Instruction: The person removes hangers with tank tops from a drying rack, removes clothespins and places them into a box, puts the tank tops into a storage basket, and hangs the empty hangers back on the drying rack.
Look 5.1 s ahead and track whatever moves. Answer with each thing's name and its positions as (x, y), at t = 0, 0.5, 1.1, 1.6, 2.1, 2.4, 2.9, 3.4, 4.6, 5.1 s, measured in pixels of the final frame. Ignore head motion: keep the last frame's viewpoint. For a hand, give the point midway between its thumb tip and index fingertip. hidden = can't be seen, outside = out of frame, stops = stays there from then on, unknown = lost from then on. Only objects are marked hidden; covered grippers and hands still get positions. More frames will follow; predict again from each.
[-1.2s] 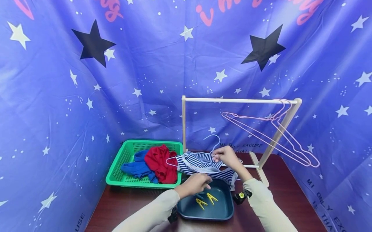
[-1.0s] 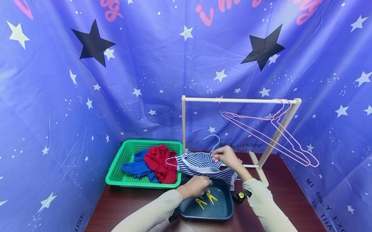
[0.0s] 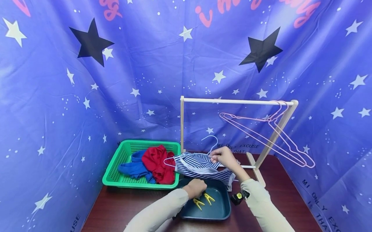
navy and white striped tank top: (202, 168) (203, 168) (213, 167) (213, 166) (207, 162) (206, 158) (204, 157) stops
light blue wire hanger: (208, 155) (208, 156) (229, 151) (231, 154) (224, 161) (222, 161) (215, 160) (211, 162) (207, 164) (207, 165)
white clothespin: hidden hidden hidden hidden (243, 189) (228, 189) (216, 184) (212, 183) (215, 186) (214, 186)
left hand: (205, 194) (206, 199) (208, 198) (208, 198) (207, 199) (208, 198) (210, 180) (217, 183) (220, 187) (218, 188)
right hand: (217, 157) (218, 156) (239, 151) (240, 154) (231, 159) (227, 156) (220, 153) (215, 153) (208, 156) (208, 158)

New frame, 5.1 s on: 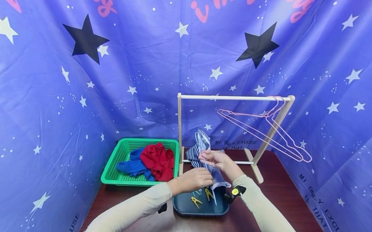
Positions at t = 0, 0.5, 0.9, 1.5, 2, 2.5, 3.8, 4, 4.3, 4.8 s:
navy and white striped tank top: (200, 155) (200, 156) (202, 159) (207, 161) (208, 162) stops
light blue wire hanger: (205, 161) (206, 161) (208, 160) (212, 156) (214, 153) (217, 149) (225, 148) (225, 149) (225, 150) (215, 153)
white clothespin: (212, 182) (211, 182) (209, 181) (206, 179) (210, 182) (215, 186) stops
left hand: (216, 184) (216, 184) (214, 182) (211, 179) (216, 182) (221, 187) (214, 192) stops
right hand: (206, 154) (206, 155) (211, 155) (220, 154) (222, 150) (224, 146) (236, 147) (236, 149) (236, 149) (227, 151)

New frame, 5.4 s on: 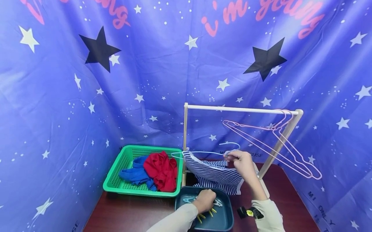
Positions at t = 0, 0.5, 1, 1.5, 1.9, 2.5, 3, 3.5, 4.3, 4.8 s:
navy and white striped tank top: (213, 173) (209, 174) (207, 175) (208, 175) (208, 175) (208, 176) (207, 175) stops
light blue wire hanger: (221, 159) (213, 159) (210, 160) (210, 161) (211, 161) (211, 161) (212, 160) (216, 160) (219, 160) (219, 159)
left hand: (216, 204) (217, 205) (222, 197) (202, 162) (190, 158) (186, 161) (182, 159) (178, 158) (175, 157) (174, 159)
right hand: (233, 157) (223, 157) (220, 160) (219, 160) (220, 160) (221, 160) (222, 159) (226, 158) (229, 158) (229, 158)

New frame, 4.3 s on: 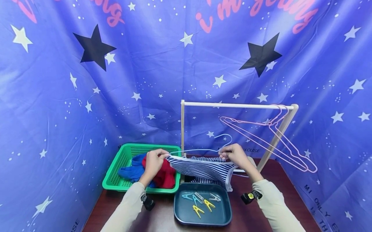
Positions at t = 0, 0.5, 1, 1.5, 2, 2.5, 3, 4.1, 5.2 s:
navy and white striped tank top: (203, 169) (203, 170) (206, 172) (206, 173) (212, 179) (212, 185) (207, 174) (201, 156) (191, 132)
light blue wire hanger: (216, 156) (217, 155) (210, 153) (201, 152) (195, 150) (195, 150) (207, 154) (233, 157) (229, 162)
left hand: (173, 154) (173, 155) (182, 157) (198, 164) (214, 176) (209, 179) (198, 150) (197, 118) (186, 80)
right hand: (226, 154) (227, 154) (220, 152) (207, 151) (200, 148) (202, 149) (216, 152) (243, 155) (239, 161)

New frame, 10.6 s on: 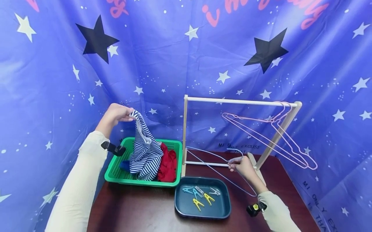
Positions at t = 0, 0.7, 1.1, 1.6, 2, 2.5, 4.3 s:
navy and white striped tank top: (145, 151) (145, 155) (145, 157) (146, 160) (145, 160) (147, 161) (149, 162)
left hand: (139, 112) (137, 125) (140, 132) (142, 141) (140, 147) (141, 153) (158, 146)

